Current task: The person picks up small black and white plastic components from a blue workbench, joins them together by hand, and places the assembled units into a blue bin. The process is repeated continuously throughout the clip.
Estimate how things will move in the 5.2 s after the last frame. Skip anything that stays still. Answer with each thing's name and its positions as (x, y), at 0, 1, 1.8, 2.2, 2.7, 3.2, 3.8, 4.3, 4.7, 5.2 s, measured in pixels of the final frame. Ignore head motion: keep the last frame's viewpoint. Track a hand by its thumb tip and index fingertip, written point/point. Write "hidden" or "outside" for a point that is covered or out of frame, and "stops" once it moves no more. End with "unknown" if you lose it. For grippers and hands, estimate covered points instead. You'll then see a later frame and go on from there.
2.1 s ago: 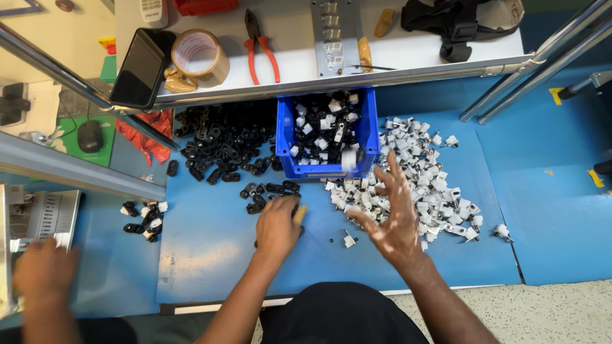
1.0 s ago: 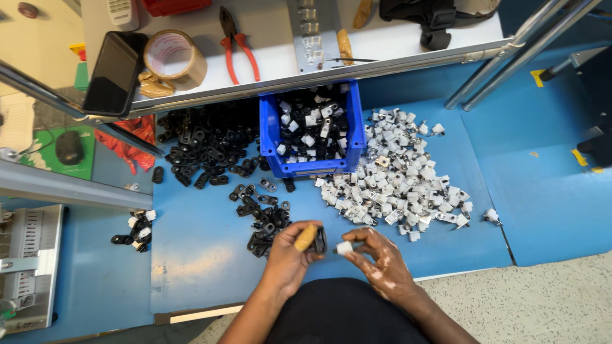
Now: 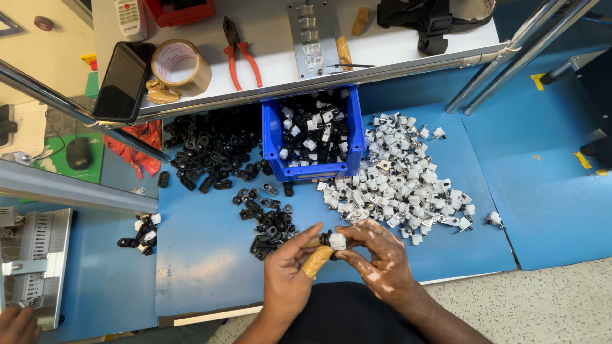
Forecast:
white plastic component: (338, 242) (364, 246) (352, 246) (352, 273) (344, 261) hidden hidden hidden hidden hidden
black plastic component: (325, 239) (342, 251) (340, 234) (358, 258) hidden hidden hidden hidden hidden hidden
white plastic component: hidden hidden hidden hidden hidden hidden (332, 204) (334, 217) (335, 233) (335, 235)
black plastic component: hidden hidden hidden hidden hidden hidden (296, 223) (305, 236) (321, 244) (331, 246)
left hand: (325, 254)/(318, 224) (327, 252)/(328, 236) (335, 248)/(327, 223) (350, 257)/(349, 240) (325, 254)/(325, 236) (296, 188)/(287, 179) (295, 231)/(296, 217) (297, 245)/(299, 226) (313, 235)/(323, 240) (325, 252)/(322, 230)
right hand: (334, 256)/(338, 232) (346, 261)/(354, 246) (343, 254)/(352, 239) (331, 290)/(359, 260) (333, 279)/(342, 254) (310, 214)/(311, 182) (335, 228)/(334, 206) (330, 212)/(326, 201) (340, 240)/(336, 224) (338, 244)/(336, 229)

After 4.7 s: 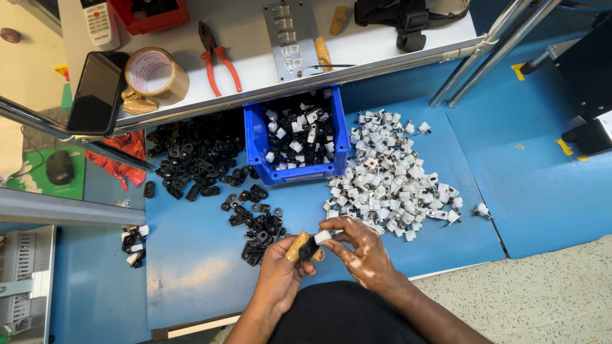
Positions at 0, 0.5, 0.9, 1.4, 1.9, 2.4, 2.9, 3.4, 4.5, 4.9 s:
white plastic component: (322, 237) (321, 240) (323, 248) (333, 242) (335, 245) (322, 256) (321, 257) hidden hidden hidden
black plastic component: (309, 248) (318, 251) (317, 238) (320, 253) (315, 239) (317, 237) (323, 239) hidden hidden hidden
left hand: (301, 240)/(311, 244) (312, 257)/(308, 235) (317, 252)/(311, 229) (313, 247)/(310, 228) (310, 246)/(303, 229) (308, 245)/(304, 224) (306, 250)/(305, 226) (282, 220)/(272, 210) (300, 233)/(300, 228) (305, 249)/(297, 220)
right hand: (327, 244)/(322, 228) (325, 249)/(322, 233) (321, 259)/(326, 238) (327, 257)/(335, 234) (323, 256)/(326, 240) (315, 268)/(323, 245) (308, 271)/(325, 245) (323, 217)/(324, 197) (322, 229)/(318, 223) (321, 232)/(316, 226)

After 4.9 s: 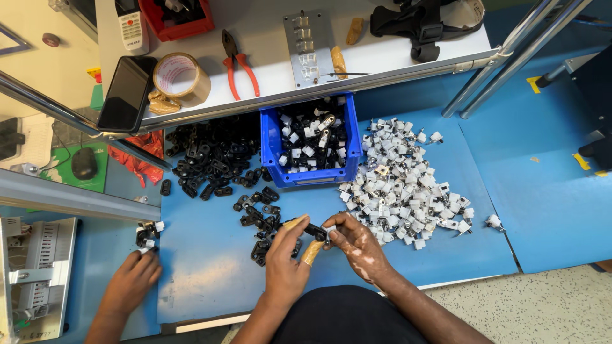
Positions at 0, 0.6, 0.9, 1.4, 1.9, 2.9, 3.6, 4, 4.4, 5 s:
white plastic component: (330, 229) (333, 233) (325, 246) (325, 238) (334, 245) (340, 241) (331, 263) (334, 262) (334, 182) hidden
black plastic component: (317, 232) (322, 246) (311, 250) (318, 247) (323, 253) (325, 235) (334, 247) (332, 249) hidden hidden
left hand: (315, 249)/(308, 220) (312, 239)/(318, 232) (311, 243)/(318, 243) (315, 254)/(314, 232) (319, 254)/(313, 231) (315, 255)/(310, 230) (323, 249)/(321, 229) (314, 250)/(310, 228) (285, 218)/(276, 212) (306, 232)/(301, 213)
right hand: (331, 233)/(326, 227) (336, 242)/(333, 228) (330, 252)/(325, 243) (326, 253)/(325, 230) (328, 259)/(337, 237) (331, 254)/(334, 238) (317, 279)/(345, 242) (319, 281)/(342, 254) (329, 224)/(352, 186) (325, 235)/(325, 219)

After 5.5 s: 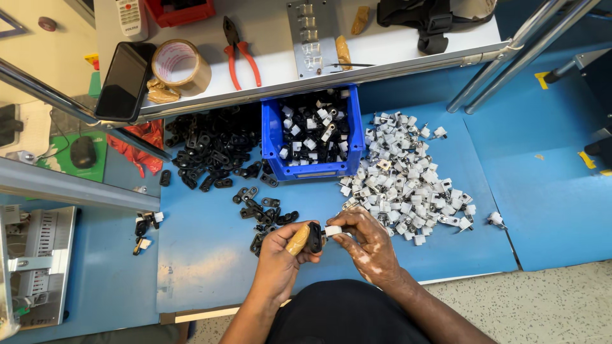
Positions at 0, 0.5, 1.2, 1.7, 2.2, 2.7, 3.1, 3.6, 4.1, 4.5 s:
white plastic component: (333, 230) (330, 239) (335, 248) (347, 242) (328, 249) (325, 260) (330, 257) (333, 194) hidden hidden
black plastic component: (315, 237) (320, 250) (331, 236) (325, 247) (315, 231) (325, 244) (326, 244) (323, 193) hidden hidden
black plastic component: hidden hidden hidden hidden hidden hidden hidden hidden (294, 221) (306, 227)
left hand: (305, 231)/(316, 227) (314, 237)/(323, 242) (327, 249)/(319, 227) (318, 247)/(315, 232) (317, 241)/(306, 219) (314, 245)/(311, 226) (308, 254)/(313, 238) (299, 240)/(299, 230) (294, 215)/(292, 203) (294, 224)/(301, 214)
right hand: (333, 240)/(333, 226) (333, 246)/(328, 241) (325, 267)/(337, 243) (336, 258)/(337, 245) (324, 263)/(324, 237) (317, 273)/(335, 250) (318, 273)/(338, 248) (339, 215)/(346, 185) (347, 219)/(339, 212) (345, 219)/(332, 208)

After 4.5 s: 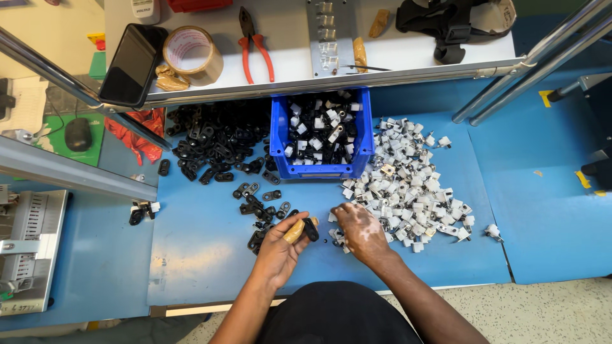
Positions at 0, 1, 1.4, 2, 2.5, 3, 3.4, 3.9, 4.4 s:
white plastic component: hidden (328, 238) (332, 229) (348, 238) (355, 242) (337, 265) (335, 267) (334, 268) hidden
black plastic component: (310, 228) (316, 235) (326, 235) (337, 233) (332, 242) (339, 245) (338, 249) hidden hidden
left hand: (298, 224)/(305, 215) (309, 231)/(319, 235) (322, 245)/(319, 221) (327, 243)/(322, 221) (318, 251)/(316, 235) (326, 254)/(324, 232) (325, 254)/(323, 233) (303, 266)/(298, 247) (268, 204)/(272, 196)
right hand: (348, 222)/(335, 210) (339, 241)/(327, 231) (331, 238)/(334, 217) (341, 250)/(348, 228) (337, 253)/(343, 239) (324, 277)/(344, 250) (323, 289)/(346, 253) (324, 267)/(317, 246) (333, 243)/(329, 228)

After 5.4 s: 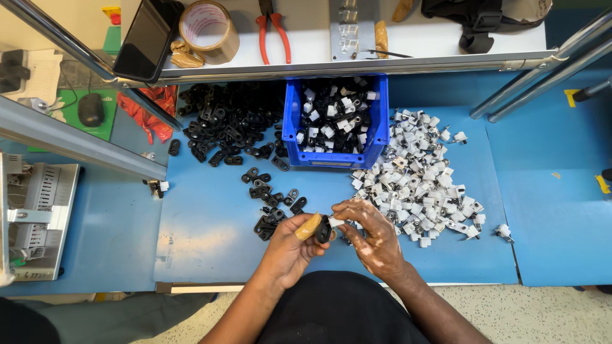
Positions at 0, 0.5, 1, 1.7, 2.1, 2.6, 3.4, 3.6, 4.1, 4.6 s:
white plastic component: (336, 221) (337, 222) (344, 234) (353, 227) (350, 230) (346, 247) (347, 104) hidden hidden hidden
black plastic component: (323, 229) (334, 233) (334, 234) (333, 227) (335, 220) (353, 228) (345, 115) hidden hidden hidden
black plastic component: hidden hidden hidden hidden hidden hidden hidden (257, 181) (264, 197) (310, 219)
left hand: (313, 218)/(322, 224) (329, 238)/(327, 215) (335, 231)/(330, 212) (321, 233)/(312, 213) (319, 232)/(318, 212) (342, 234)/(340, 211) (267, 190)/(262, 177) (267, 181)/(259, 172) (275, 195)/(273, 189) (303, 222)/(304, 205)
right hand: (339, 227)/(335, 216) (340, 231)/(339, 215) (336, 244)/(343, 226) (335, 236)/(341, 224) (337, 232)/(344, 221) (330, 258)/(355, 235) (346, 207)/(352, 180) (348, 225)/(343, 211) (345, 217)/(348, 198) (348, 220)/(347, 209)

